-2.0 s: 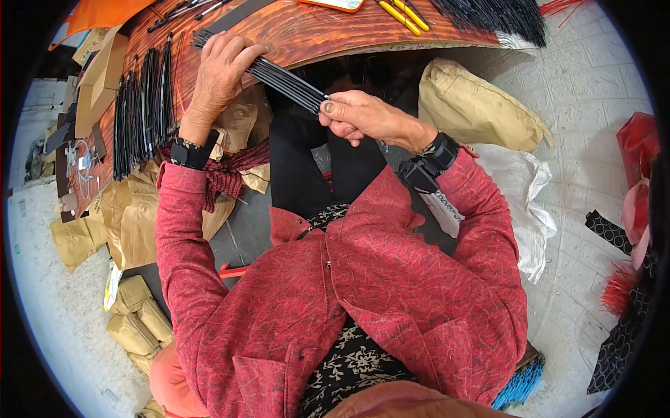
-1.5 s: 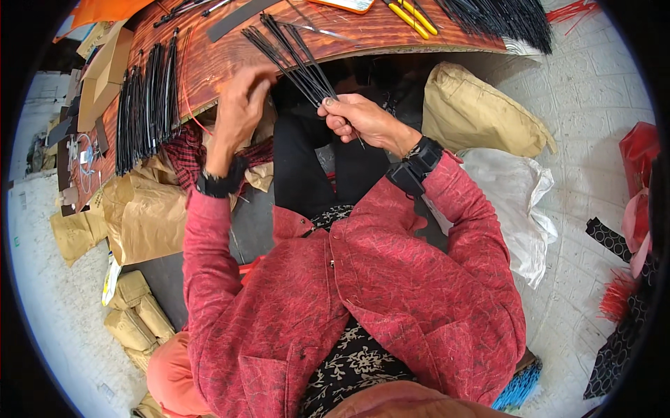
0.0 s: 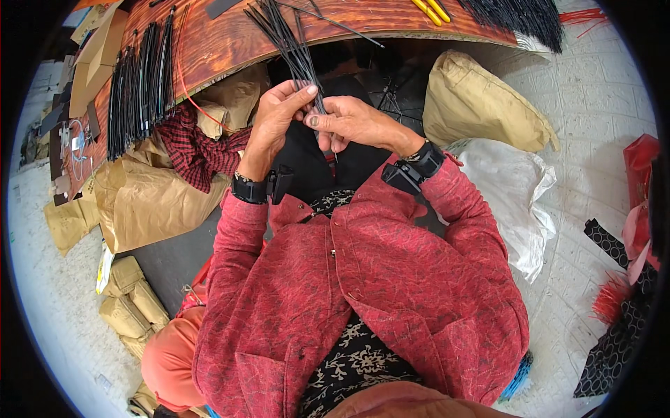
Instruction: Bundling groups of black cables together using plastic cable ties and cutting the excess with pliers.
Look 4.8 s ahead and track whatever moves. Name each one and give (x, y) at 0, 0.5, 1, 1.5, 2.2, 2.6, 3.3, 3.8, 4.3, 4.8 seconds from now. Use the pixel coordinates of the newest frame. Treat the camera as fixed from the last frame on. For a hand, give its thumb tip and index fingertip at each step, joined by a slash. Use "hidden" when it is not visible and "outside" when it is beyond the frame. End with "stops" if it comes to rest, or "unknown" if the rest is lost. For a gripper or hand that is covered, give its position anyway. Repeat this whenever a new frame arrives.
bundle of thin black rods: (296, 61) (296, 62) (294, 63) (294, 63) (292, 62) (294, 60) (288, 59) (282, 50) (283, 52) (285, 54)
left hand: (312, 86)/(313, 92) (306, 88)/(311, 90) (308, 88)/(311, 90) (307, 89)/(313, 92) (300, 81)/(310, 84) (296, 78)/(313, 78) (296, 78)/(307, 77) (284, 74)/(303, 69) (286, 78)/(302, 72) (291, 80)/(308, 71)
right hand: (311, 114)/(315, 128) (321, 101)/(318, 120) (319, 111)/(319, 126) (321, 107)/(321, 122) (321, 107)/(313, 114) (324, 101)/(320, 104) (361, 108)/(356, 96) (394, 86)/(405, 59) (394, 98)/(393, 88) (364, 90)/(357, 95)

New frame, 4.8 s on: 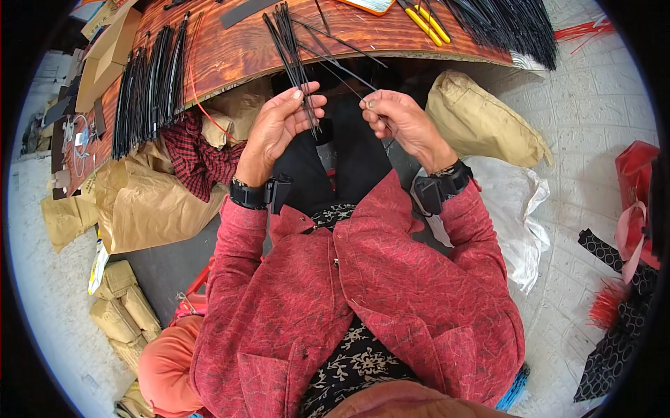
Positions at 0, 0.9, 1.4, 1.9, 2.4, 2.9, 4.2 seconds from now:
bundle of thin black rods: (295, 69) (297, 73) (298, 73) (298, 73) (302, 68) (217, 42) outside
left hand: (300, 93)/(316, 86) (297, 90)/(316, 87) (303, 92)/(318, 90) (303, 92)/(318, 94) (300, 95)/(311, 98) (232, 69)/(249, 66) (204, 50)/(224, 44)
right hand: (369, 106)/(362, 111) (332, 99)/(332, 100) (317, 109)/(325, 110) (326, 97)/(326, 107) (338, 87)/(329, 103) (369, 49)/(353, 66) (403, 23)/(379, 37)

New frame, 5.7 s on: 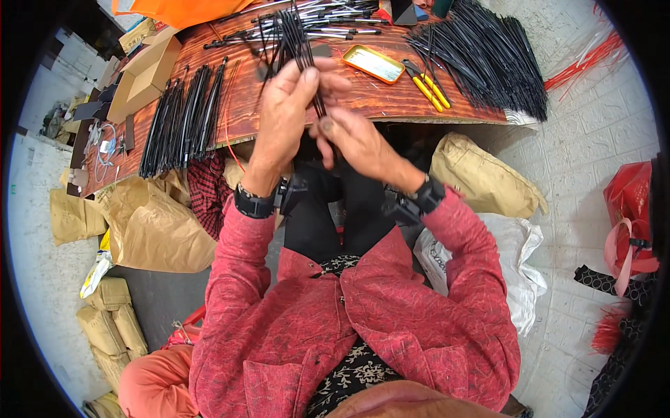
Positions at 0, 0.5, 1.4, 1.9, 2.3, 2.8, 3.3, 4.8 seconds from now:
bundle of thin black rods: (304, 61) (309, 36) (313, 100) (329, 97) (332, 97) (338, 99) (348, 99) (334, 109)
left hand: (312, 68)/(330, 62) (315, 57)/(327, 54) (309, 92)/(332, 86) (300, 106)/(292, 95) (302, 109)/(276, 87) (317, 116)/(312, 98) (215, 57)/(219, 48) (297, 84)/(291, 64)
right hand: (324, 122)/(319, 136) (318, 86)/(312, 65) (323, 128)/(315, 146) (342, 108)/(331, 130) (347, 111)/(338, 135) (355, 116)/(345, 142) (366, 117)/(357, 144) (352, 128)/(342, 154)

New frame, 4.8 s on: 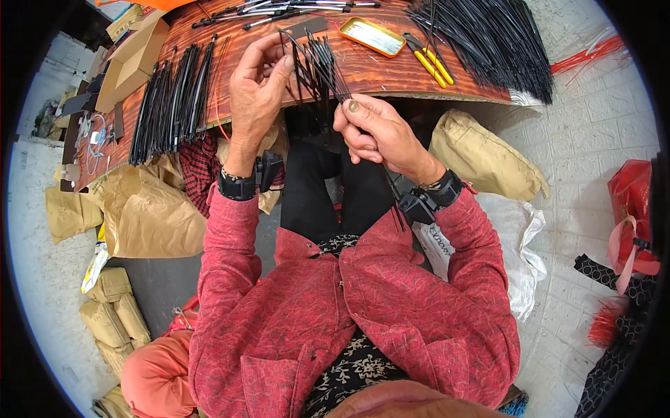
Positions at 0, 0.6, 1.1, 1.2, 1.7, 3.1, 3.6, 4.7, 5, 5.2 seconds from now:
bundle of thin black rods: (333, 82) (334, 76) (333, 79) (334, 80) (332, 79) (327, 77) (330, 77) (304, 84) (312, 104) (313, 108)
left hand: (292, 56)/(285, 35) (293, 64)/(294, 51) (304, 69)/(310, 51) (304, 70)/(311, 53) (323, 96)/(284, 62) (325, 108)/(331, 89) (331, 101)/(335, 89) (307, 65)/(315, 63) (314, 78)/(315, 74) (314, 86)/(312, 80)
right hand: (353, 102)/(341, 130) (352, 97)/(339, 121) (349, 101)/(336, 126) (350, 100)/(336, 125) (347, 95)/(334, 117) (359, 87)/(341, 115) (357, 87)/(338, 114) (320, 125)/(321, 134) (324, 139)/(325, 133) (343, 128)/(335, 112)

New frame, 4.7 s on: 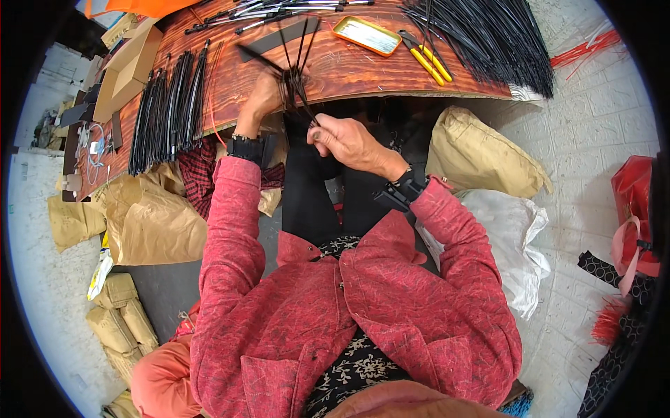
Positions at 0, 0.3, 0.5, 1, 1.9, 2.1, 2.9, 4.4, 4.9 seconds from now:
bundle of thin black rods: (296, 89) (306, 108) (307, 111) (306, 109) (305, 94) (299, 96) (311, 98) stops
left hand: (299, 68)/(307, 66) (307, 81)/(307, 77) (307, 89)/(305, 83) (310, 90)/(317, 76) (292, 65)/(297, 41) (289, 68)/(293, 58) (306, 67)/(305, 59) (297, 65)/(299, 58) (304, 69)/(307, 58)
right hand: (313, 130)/(315, 139) (320, 143)/(320, 137) (338, 131)/(329, 115) (313, 106)/(307, 83) (293, 75)/(302, 67) (290, 81)/(298, 72) (291, 90)/(298, 74) (308, 81)/(312, 73) (300, 85)/(306, 78)

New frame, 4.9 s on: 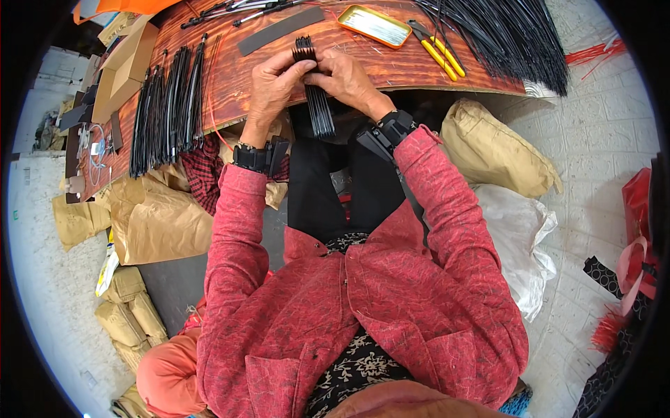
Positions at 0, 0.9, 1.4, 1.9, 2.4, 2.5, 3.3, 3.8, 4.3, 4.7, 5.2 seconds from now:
short thin silver wire: hidden hidden hidden hidden hidden (363, 15) (331, 46) stops
right hand: (305, 80)/(312, 72) (312, 84)/(319, 74) (332, 73)/(335, 64) (378, 26)/(381, 25) (376, 16)/(380, 15) (371, 16)/(372, 13) (357, 48)/(344, 43) (358, 44)/(347, 39) stops

